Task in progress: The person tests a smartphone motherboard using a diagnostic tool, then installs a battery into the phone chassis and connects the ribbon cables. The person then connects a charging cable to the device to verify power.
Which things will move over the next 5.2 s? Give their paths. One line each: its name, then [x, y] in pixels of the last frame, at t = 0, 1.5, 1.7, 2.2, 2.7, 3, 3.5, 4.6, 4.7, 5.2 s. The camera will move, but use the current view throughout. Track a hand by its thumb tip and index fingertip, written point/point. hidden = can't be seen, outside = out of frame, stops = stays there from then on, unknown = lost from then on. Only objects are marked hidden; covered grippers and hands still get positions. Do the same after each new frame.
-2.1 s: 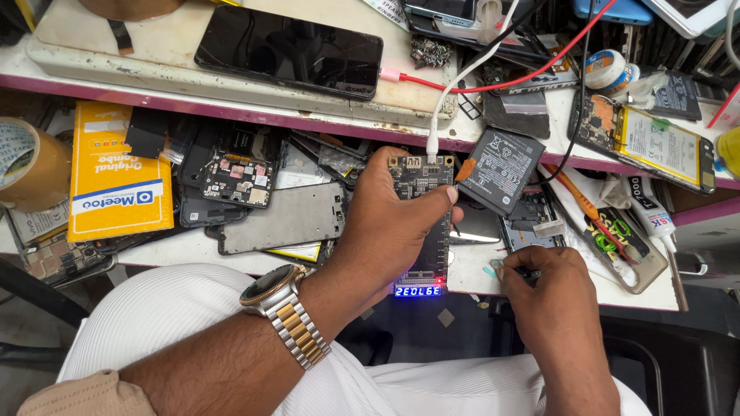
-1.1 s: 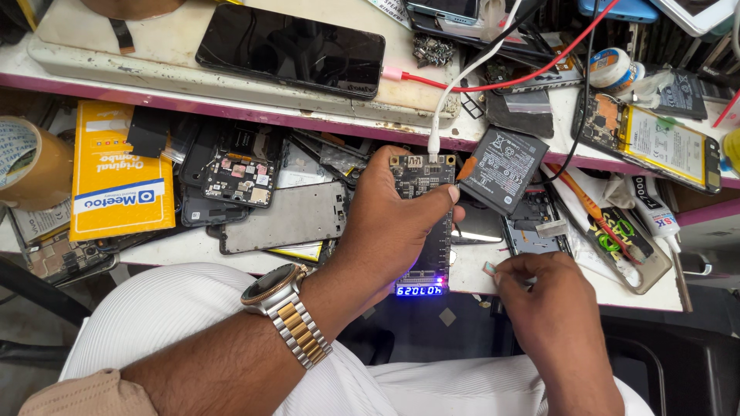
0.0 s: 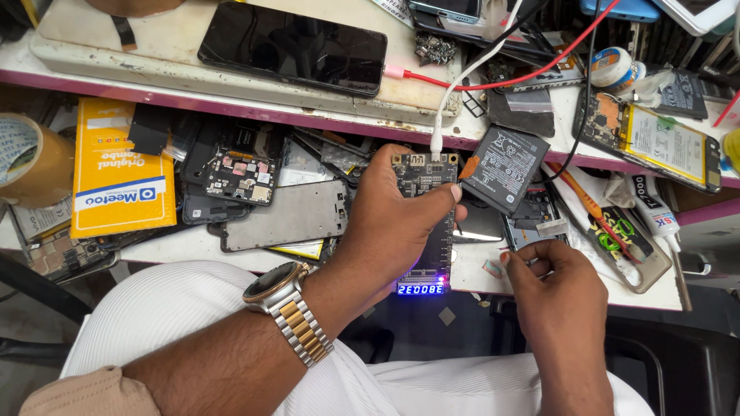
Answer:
right hand: [507, 259]/[519, 265] [505, 275]/[507, 270] [505, 273]/[509, 271] [511, 272]/[513, 272] [504, 281]/[512, 283] [502, 278]/[511, 275] [500, 268]/[514, 261] [522, 273]/[521, 272] [514, 276]/[516, 276] [508, 275]/[513, 270]

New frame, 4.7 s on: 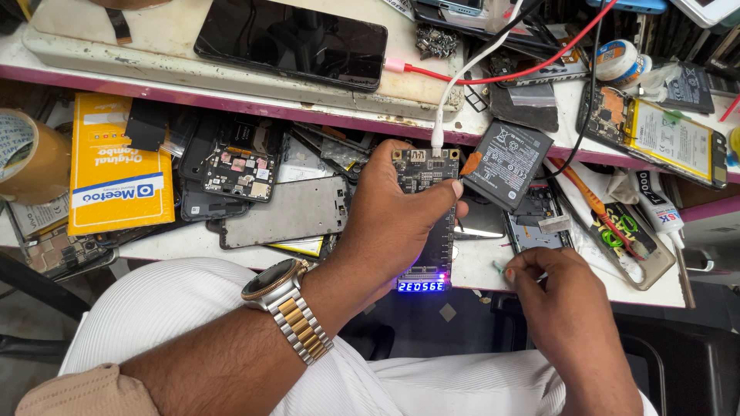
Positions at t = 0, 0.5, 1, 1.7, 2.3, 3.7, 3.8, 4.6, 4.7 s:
small teal plastic piece: [498, 267] [497, 262] [494, 265] [500, 266] [487, 263] [487, 258] [488, 259] [484, 254] [485, 251]
right hand: [515, 273]/[517, 273] [509, 271]/[514, 266] [502, 272]/[511, 269] [513, 276]/[518, 272] [495, 270]/[491, 277] [502, 267]/[504, 267] [499, 271]/[504, 265] [495, 259]/[499, 258] [496, 259]/[504, 259]

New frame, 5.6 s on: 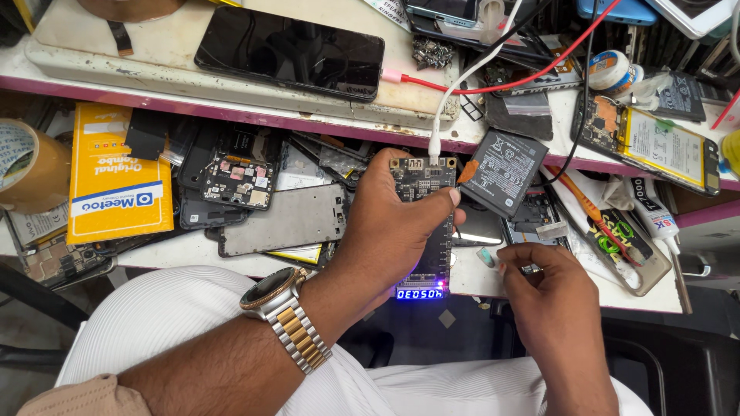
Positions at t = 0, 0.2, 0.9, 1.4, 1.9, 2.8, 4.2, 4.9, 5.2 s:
right hand: [506, 268]/[503, 258] [506, 270]/[509, 265] [555, 242]/[537, 245] [539, 257]/[534, 247] [532, 261]/[532, 247] [536, 247]/[535, 251] [537, 245]/[525, 243] stops

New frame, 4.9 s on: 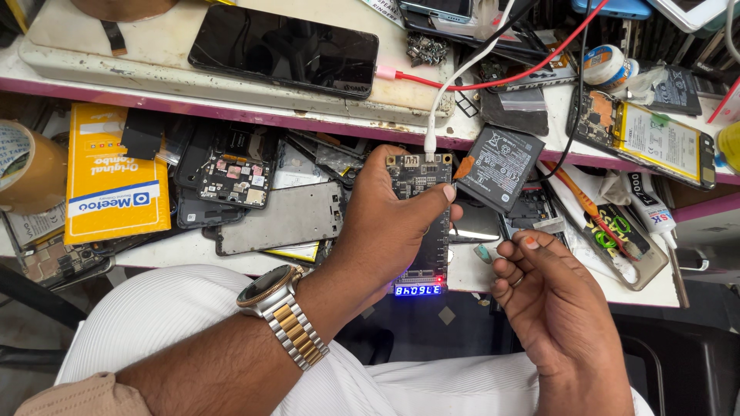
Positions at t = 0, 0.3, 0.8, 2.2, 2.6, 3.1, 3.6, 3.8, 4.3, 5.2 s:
right hand: [530, 240]/[519, 240] [529, 240]/[519, 240] [529, 239]/[516, 238] [528, 239]/[515, 238] [528, 239]/[514, 238] [542, 251]/[530, 220] [522, 270]/[518, 195] [514, 267]/[514, 195] [520, 269]/[510, 198] [518, 267]/[510, 200]

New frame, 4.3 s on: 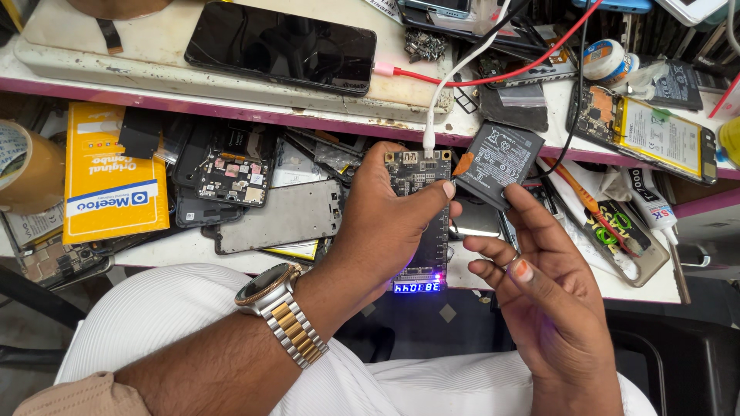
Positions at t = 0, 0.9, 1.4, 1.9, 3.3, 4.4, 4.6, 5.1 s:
black battery tester board with blue display: [420, 221] [419, 221] [421, 220] [422, 220] [421, 219] [465, 274] [473, 281] [470, 286]
black phone battery with orange connector: [498, 164] [498, 164] [502, 164] [502, 163] [505, 212] [533, 231] [521, 222] [668, 219]
white charging cable: [464, 62] [464, 62] [464, 62] [464, 62] [464, 62] [664, 34] [648, 14] [715, 14]
left hand: [450, 184]/[432, 161] [449, 184]/[432, 162] [453, 184]/[435, 162] [452, 178]/[435, 157] [435, 190]/[424, 167] [487, 269]/[484, 242] [492, 286]/[489, 262] [452, 325]/[457, 312]
right hand: [519, 264]/[509, 193] [517, 263]/[509, 195] [519, 265]/[510, 193] [521, 264]/[508, 194] [542, 234]/[533, 232] [542, 258]/[537, 217] [534, 242]/[526, 213] [667, 242]/[677, 227]

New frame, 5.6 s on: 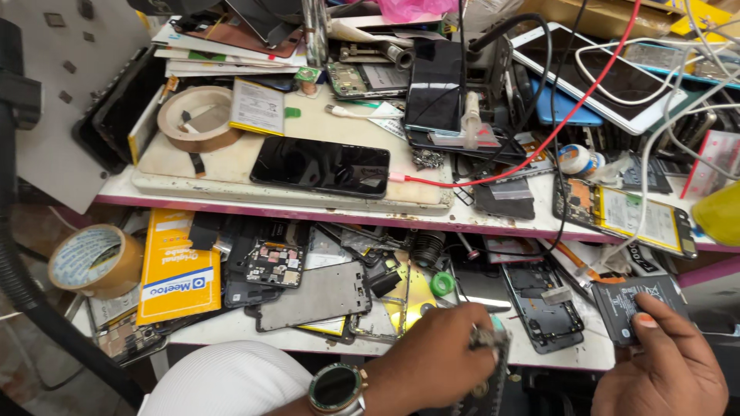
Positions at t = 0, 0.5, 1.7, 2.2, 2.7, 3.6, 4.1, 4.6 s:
black battery tester board with blue display: [486, 376] [479, 294] hidden hidden hidden hidden hidden hidden
black phone battery with orange connector: [639, 309] [644, 312] [603, 306] [592, 309] [578, 315] [548, 311] [530, 329] [573, 329]
open phone chassis with motherboard: hidden hidden hidden hidden [369, 236] [413, 260] [485, 308] [526, 308]
left hand: [489, 356]/[481, 339] [457, 262]/[444, 260] [381, 245]/[349, 232] [355, 253]/[349, 235] [361, 269]/[354, 248] [398, 290]/[389, 281] [460, 336]/[453, 311] [524, 362]/[494, 327]
right hand: [640, 323]/[642, 306] [657, 319]/[650, 298] [619, 315]/[608, 296] [606, 319]/[595, 300] [594, 323]/[579, 304] [555, 320]/[548, 295] [551, 328]/[534, 313] [588, 348]/[561, 296]

